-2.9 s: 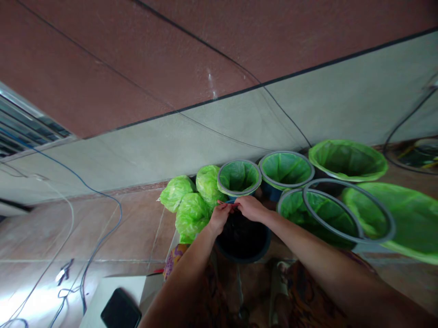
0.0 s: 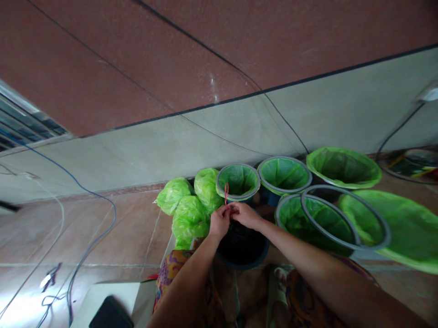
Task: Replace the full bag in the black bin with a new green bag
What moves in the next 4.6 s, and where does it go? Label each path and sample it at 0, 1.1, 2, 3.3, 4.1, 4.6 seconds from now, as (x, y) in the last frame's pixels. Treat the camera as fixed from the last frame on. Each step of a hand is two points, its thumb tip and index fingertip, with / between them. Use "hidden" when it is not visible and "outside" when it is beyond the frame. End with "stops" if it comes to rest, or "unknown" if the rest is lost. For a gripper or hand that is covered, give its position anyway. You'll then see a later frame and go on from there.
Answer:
black trash bag with red drawstring: (241, 241) (241, 241) (241, 242) (231, 238) (178, 208) (183, 192)
left hand: (229, 210)/(234, 212) (227, 216)/(231, 217) (226, 223)/(228, 225) (225, 217)/(227, 217) (157, 197)/(152, 194) (188, 208)/(184, 200)
right hand: (232, 217)/(225, 208) (234, 221)/(231, 222) (244, 217)/(237, 217) (226, 203)/(224, 200) (185, 188)/(188, 190) (193, 198)/(195, 186)

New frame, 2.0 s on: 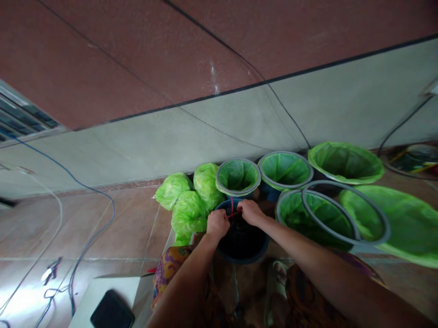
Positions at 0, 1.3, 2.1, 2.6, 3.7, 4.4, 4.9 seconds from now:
black trash bag with red drawstring: (241, 237) (231, 234) (177, 203) (182, 187) stops
empty green trash bag: (182, 241) (182, 241) (182, 241) (182, 241) (172, 241) (169, 235) (224, 212)
left hand: (226, 219)/(228, 220) (225, 212)/(227, 213) (156, 193)/(150, 190) (188, 203)/(183, 196) (179, 241)/(178, 245) (150, 228)/(160, 212) (185, 198)/(181, 195)
right hand: (244, 212)/(238, 213) (226, 199)/(224, 196) (184, 184)/(187, 185) (192, 193)/(195, 182) (202, 222)/(200, 222) (200, 219)/(191, 196) (247, 188)/(247, 195)

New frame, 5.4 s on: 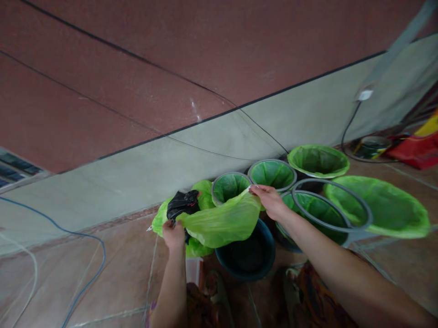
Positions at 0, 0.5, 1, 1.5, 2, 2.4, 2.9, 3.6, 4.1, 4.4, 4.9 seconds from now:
empty green trash bag: (222, 222) (221, 246) (232, 252) (233, 240) (239, 243) (245, 249) (253, 237) (253, 245) (256, 249) (271, 260) (264, 252)
right hand: (250, 185)/(250, 193) (231, 246)/(230, 234) unknown

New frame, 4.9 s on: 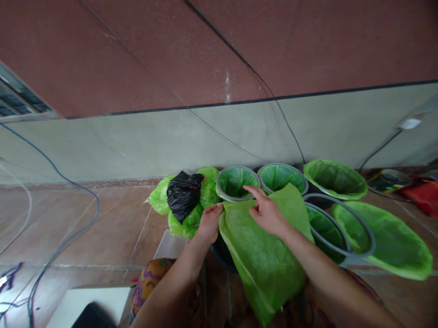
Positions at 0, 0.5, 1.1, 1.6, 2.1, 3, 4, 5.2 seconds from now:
empty green trash bag: (265, 251) (258, 249) (249, 244) (268, 253) (269, 242) (282, 230) (273, 246) (264, 253)
left hand: (226, 205)/(226, 208) (205, 198)/(203, 193) (201, 204)/(205, 201) (236, 216)/(232, 203) (236, 238)/(239, 239) (218, 229)/(222, 230) (227, 225)/(227, 221) (224, 208)/(223, 211)
right hand: (249, 211)/(240, 192) (265, 201)/(262, 201) (263, 203)/(261, 182) (234, 208)/(232, 209) (273, 180)/(273, 180) (336, 176)/(337, 178) (246, 216)/(239, 216) (249, 217)/(245, 213)

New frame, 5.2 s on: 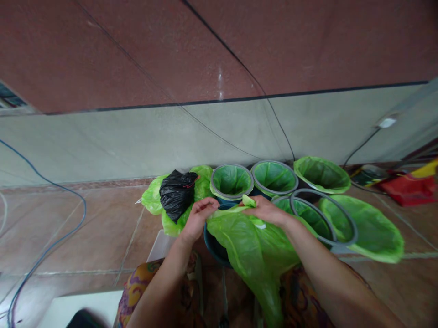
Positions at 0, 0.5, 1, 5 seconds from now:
empty green trash bag: (259, 248) (251, 243) (245, 249) (226, 236)
left hand: (219, 205)/(218, 208) (199, 207)/(194, 215) (190, 208)/(190, 201) (210, 231)/(210, 229)

